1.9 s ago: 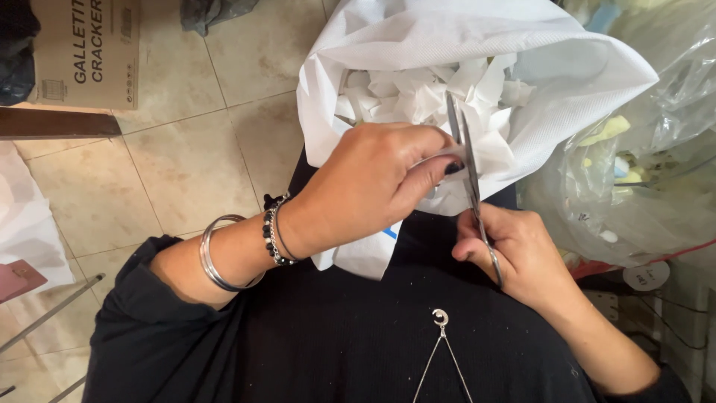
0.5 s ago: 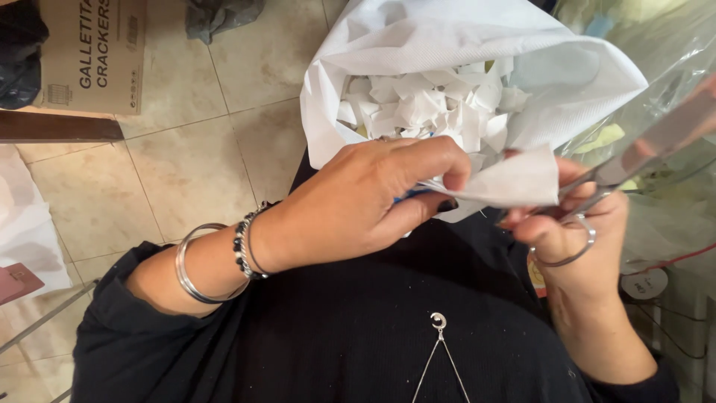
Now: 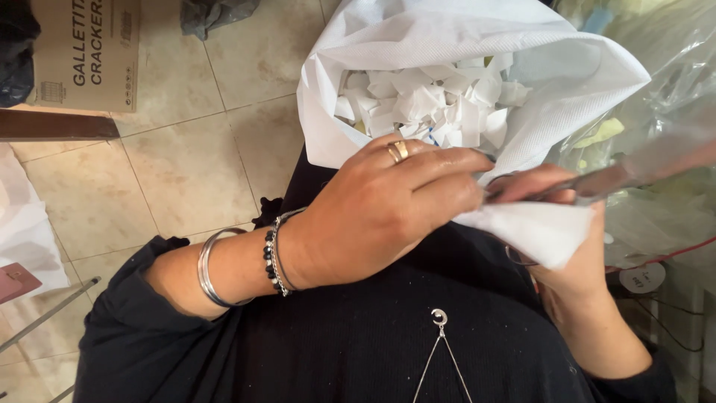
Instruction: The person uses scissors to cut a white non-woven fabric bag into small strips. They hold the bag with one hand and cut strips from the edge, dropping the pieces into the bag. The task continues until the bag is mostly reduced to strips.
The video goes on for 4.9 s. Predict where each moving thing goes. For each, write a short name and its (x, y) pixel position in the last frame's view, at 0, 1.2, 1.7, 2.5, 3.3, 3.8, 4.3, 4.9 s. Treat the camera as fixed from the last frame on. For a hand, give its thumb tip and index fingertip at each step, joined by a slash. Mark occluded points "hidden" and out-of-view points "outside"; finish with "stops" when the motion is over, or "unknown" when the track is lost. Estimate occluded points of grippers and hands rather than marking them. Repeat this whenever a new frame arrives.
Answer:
metal scissors: (599, 182) (528, 176) (518, 167) (529, 179) (531, 170) (544, 156) (544, 149) (503, 167)
white fabric strip with blue letters: (520, 224) outside outside (595, 21) (554, 95) (557, 133) (551, 153) (474, 211)
left hand: (464, 187)/(464, 192) (504, 104)/outside (491, 109)/(604, 16) (517, 167)/outside (515, 126)/(587, 18) (520, 150)/(612, 23) (510, 178)/outside (566, 199)/(580, 197)
right hand: (518, 200)/(501, 196) (499, 264)/(488, 221) (475, 233)/(485, 242) (480, 217)/(486, 242) (493, 244)/(480, 233) (508, 248)/(483, 233) (495, 227)/(500, 196) (485, 249)/(488, 212)

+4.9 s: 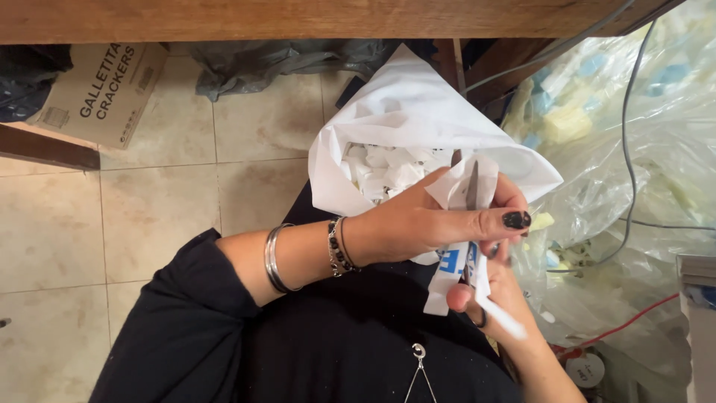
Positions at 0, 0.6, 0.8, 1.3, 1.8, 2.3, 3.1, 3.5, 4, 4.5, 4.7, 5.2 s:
metal scissors: (471, 229) (463, 261) (576, 286) (517, 203) (539, 186) (530, 199) (457, 253) (455, 248) (501, 234) (555, 230) (542, 243) (459, 248)
white fabric strip with blue letters: (462, 229) (436, 182) (420, 98) (468, 215) (453, 203) (451, 210) (443, 210) (446, 206) (439, 199) (454, 232) (450, 197) (433, 210)
left hand: (517, 217)/(525, 226) (453, 65)/(463, 127) (460, 143)/(472, 70) (442, 213)/(493, 135) (422, 209)/(458, 163) (440, 226)/(456, 197) (434, 217)/(417, 225) (433, 215)/(420, 229) (438, 208)/(436, 205) (427, 227)/(438, 220) (425, 203)/(427, 205) (421, 215)/(415, 222)
right hand: (458, 292)/(457, 268) (459, 324)/(475, 332) (561, 354)/(532, 330) (455, 263)/(486, 177) (475, 202)/(477, 193) (461, 209)/(469, 205) (456, 305)/(450, 298) (443, 288)/(451, 298) (475, 279)/(468, 263) (495, 240)/(499, 243) (534, 294)/(510, 283) (453, 292)/(468, 297)

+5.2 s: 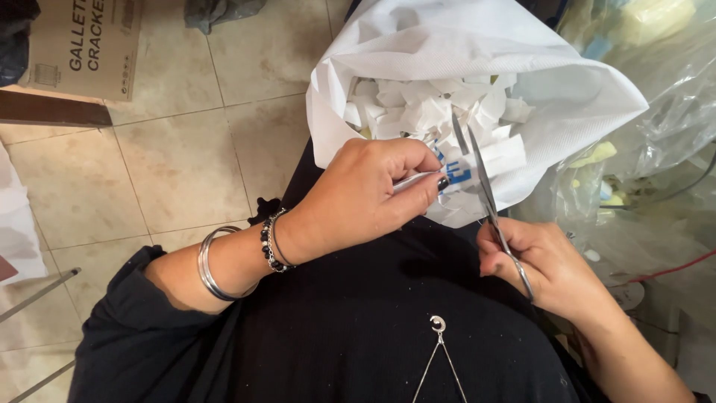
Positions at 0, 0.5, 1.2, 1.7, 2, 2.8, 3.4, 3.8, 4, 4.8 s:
metal scissors: (490, 207) (507, 207) (488, 211) (481, 205) (473, 218) (480, 204) (484, 201) (610, 190) (475, 183) (517, 217)
white fabric strip with blue letters: (456, 172) (446, 136) (472, 163) (443, 170) (449, 166) (474, 159) (476, 160) hidden hidden hidden
left hand: (441, 181)/(433, 189) (433, 149)/(434, 159) (442, 175)/(441, 173) (428, 171)/(439, 171) (444, 159)/(433, 151) (490, 178)/(440, 167) (490, 164)/(442, 156) (470, 143)/(486, 146) (454, 164)/(483, 140) (416, 87)/(437, 70)
right hand: (482, 259)/(500, 264) (502, 257)/(502, 261) (494, 269)/(481, 259) (475, 247)/(482, 264) (487, 275)/(471, 265) (483, 265)/(490, 269) (480, 254)/(493, 269) (556, 233)/(568, 187) (491, 229)/(516, 175) (525, 231)/(537, 232)

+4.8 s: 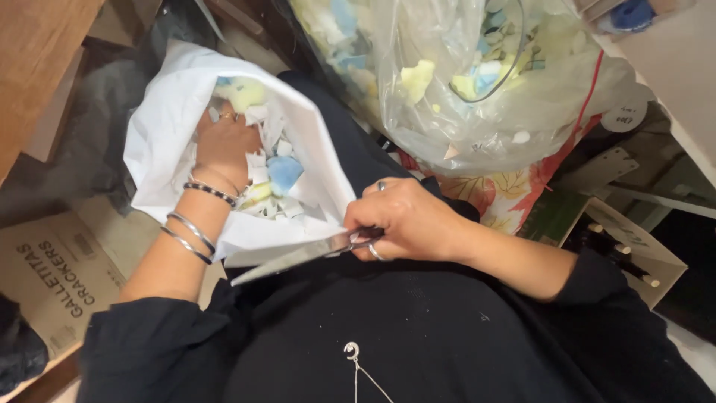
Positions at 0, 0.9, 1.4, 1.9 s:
metal scissors: (330, 246) (409, 74) (508, 108) (306, 242)
yellow foam piece: (417, 81) (417, 81) (427, 80) (143, 293)
left hand: (249, 163)/(256, 135) (214, 261)/(217, 221) (193, 251)/(176, 209) (140, 303)/(119, 283)
right hand: (347, 249)/(358, 241) (420, 91)/(417, 70) (461, 102)/(466, 84) (306, 350)/(325, 275)

